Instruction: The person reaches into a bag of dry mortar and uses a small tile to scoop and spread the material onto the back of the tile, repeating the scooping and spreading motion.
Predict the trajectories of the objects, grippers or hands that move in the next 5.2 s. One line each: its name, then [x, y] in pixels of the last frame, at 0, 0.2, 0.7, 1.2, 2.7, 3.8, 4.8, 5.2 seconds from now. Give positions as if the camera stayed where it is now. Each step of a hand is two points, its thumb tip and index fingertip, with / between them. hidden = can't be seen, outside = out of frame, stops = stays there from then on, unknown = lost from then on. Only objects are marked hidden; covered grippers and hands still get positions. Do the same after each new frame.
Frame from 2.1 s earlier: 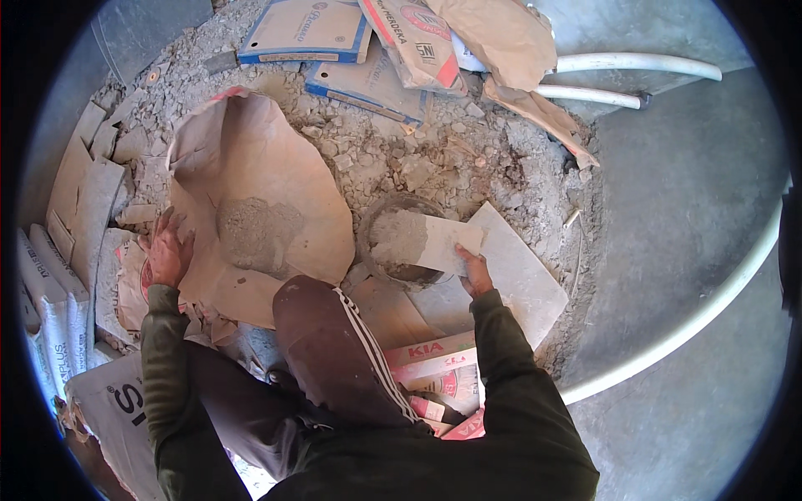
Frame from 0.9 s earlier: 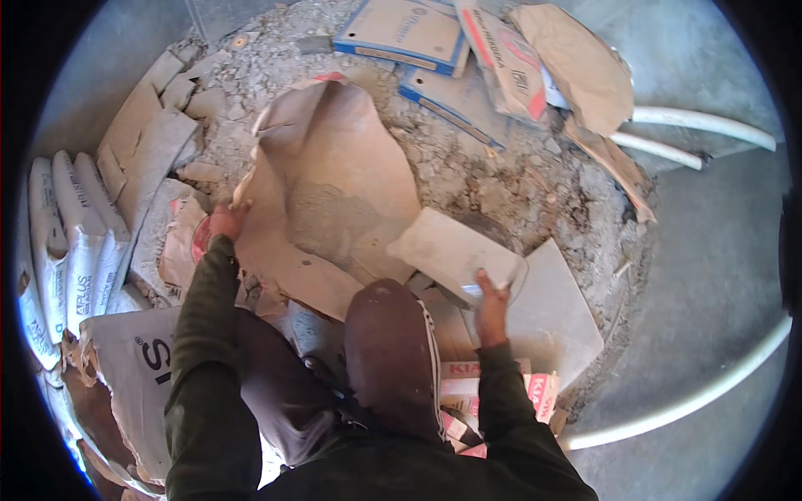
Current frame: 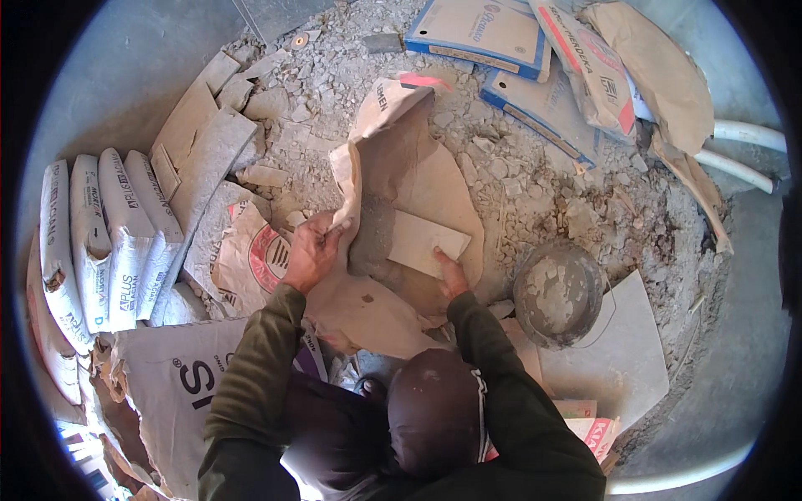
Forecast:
small white rectangular tile: [420, 243] [406, 243] [465, 261] [617, 334] [347, 213] [411, 246] [578, 300] [594, 316]
torn brown paper mortar bag: [391, 219] [381, 222] [354, 208] [373, 213] [356, 211] [375, 221] [347, 205] [336, 204]
left hand: [352, 222]/[342, 228] [330, 223]/[328, 229] [272, 196]/[272, 209] [282, 187]/[280, 185] [279, 211]/[282, 219] [340, 207]/[342, 210] [385, 232]/[372, 213] [415, 306]/[415, 313]
right hand: [439, 249]/[437, 247] [426, 249]/[422, 247] [494, 284]/[489, 274] [621, 355]/[624, 347] [362, 220]/[371, 220] [427, 245]/[425, 243] [597, 328]/[596, 316] [615, 329]/[614, 321]

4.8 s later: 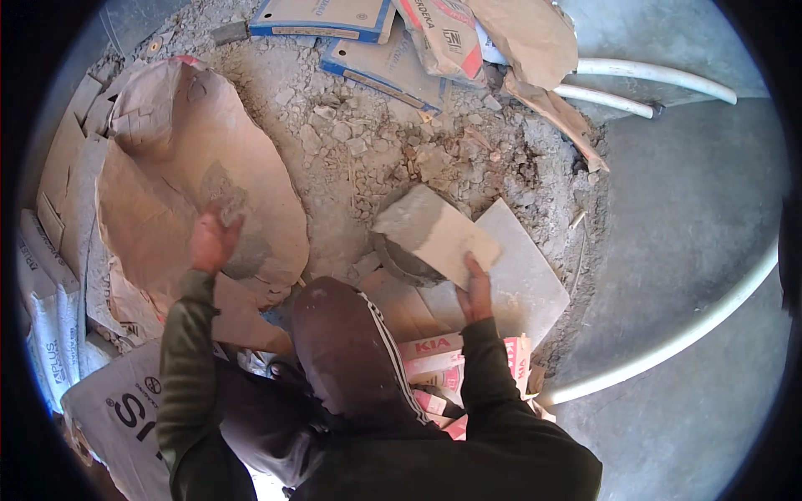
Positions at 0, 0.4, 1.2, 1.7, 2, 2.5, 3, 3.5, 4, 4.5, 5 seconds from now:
small white rectangular tile: [439, 234] [461, 246] [490, 216] [300, 166] [255, 159] [272, 212] [268, 229] [279, 221] [458, 245] [456, 233] [435, 223]
torn brown paper mortar bag: [200, 200] [195, 203] [217, 199] [199, 231] [200, 243] [190, 244] [182, 232] [187, 232] [195, 220] [194, 223] [192, 227]
left hand: [237, 216]/[223, 201] [289, 281]/[292, 288] [254, 294]/[260, 299] [253, 325]/[251, 325] [253, 346]/[247, 343] [218, 307]/[218, 303] [217, 305]/[218, 298] [194, 324]/[192, 324] [232, 305]/[238, 302] [234, 300]/[232, 304] [238, 301]/[234, 313]
right hand: [465, 255]/[462, 246] [486, 253]/[485, 247] [493, 229]/[493, 222] [319, 157]/[318, 153] [268, 144]/[269, 141] [280, 200]/[279, 198] [279, 221]/[281, 221] [312, 217]/[305, 213] [486, 263]/[482, 254] [477, 238]/[476, 233] [454, 219]/[457, 220]

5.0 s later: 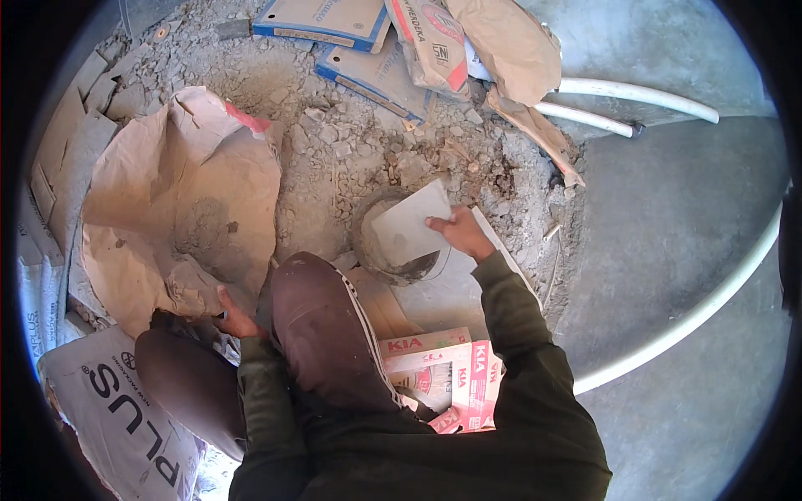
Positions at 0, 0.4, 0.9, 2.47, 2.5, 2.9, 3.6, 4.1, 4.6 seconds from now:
small white rectangular tile: [412, 224] [414, 210] [427, 206] [435, 224] [431, 218] [270, 181] [244, 205] [245, 212] [406, 199]
torn brown paper mortar bag: [183, 210] [181, 208] [178, 210] [181, 213] [178, 217] [179, 221] [165, 230] [173, 225] [181, 214]
left hand: [220, 286]/[215, 300] [222, 286]/[216, 298] [226, 286]/[219, 294] [233, 298]/[232, 302] [232, 301]/[233, 306] [210, 320]/[213, 314] [221, 298]/[222, 290] [215, 303]/[217, 295] [198, 288]/[206, 285]
right hand: [430, 220]/[433, 222] [426, 204]/[433, 210] [441, 210]/[452, 210] [446, 228]/[448, 224] [445, 223]/[447, 220] [284, 175]/[285, 173] [257, 196]/[260, 192] [267, 204]/[263, 202] [441, 203]/[435, 197]

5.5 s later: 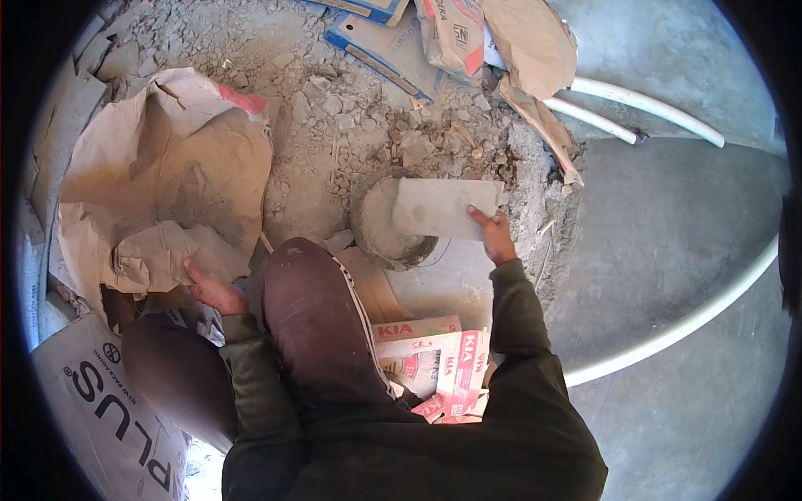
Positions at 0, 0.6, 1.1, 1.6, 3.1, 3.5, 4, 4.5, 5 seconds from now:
small white rectangular tile: [447, 208] [457, 217] [447, 201] [441, 181] [210, 189] [254, 187] [451, 225] [377, 181] [260, 175]
torn brown paper mortar bag: [167, 185] [169, 181] [166, 185] [161, 192] [161, 204] [155, 206] [163, 197] stops
left hand: [185, 263]/[196, 256] [189, 257]/[206, 255] [191, 261]/[199, 254] [223, 265]/[213, 266] [227, 297]/[229, 299] [245, 287]/[250, 297] [277, 270]/[283, 283] [267, 272]/[272, 276] [242, 280]/[230, 289]
right hand: [468, 213]/[467, 213] [471, 221]/[471, 220] [456, 203]/[461, 203] [461, 184]/[464, 182] [229, 189]/[228, 187] [292, 189]/[286, 184] [470, 237]/[471, 233] [409, 192]/[407, 185] [280, 173]/[278, 171]

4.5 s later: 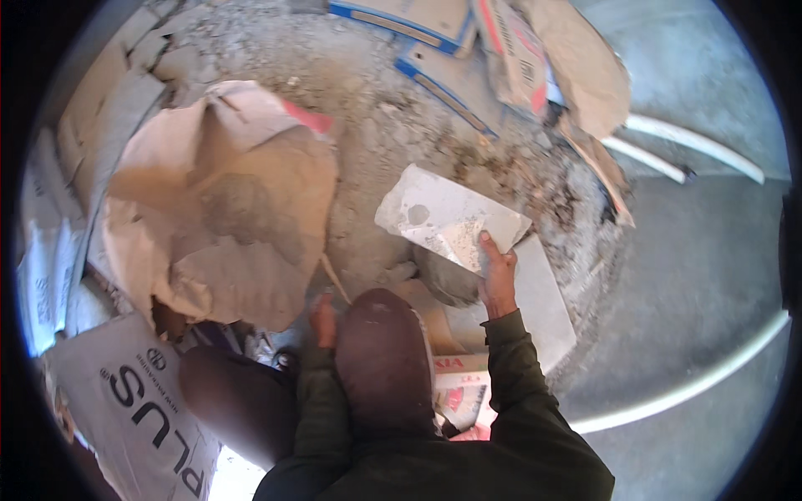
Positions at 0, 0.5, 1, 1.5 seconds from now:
small white rectangular tile: [452, 220] [327, 198] [287, 185] [292, 189]
left hand: [325, 294]/[330, 298] [301, 301]/[286, 307] [271, 312]/[264, 308] [272, 315]/[261, 316]
right hand: [483, 235]/[481, 227] [349, 200]/[347, 196] [302, 205]/[304, 198] [318, 201]/[314, 199]

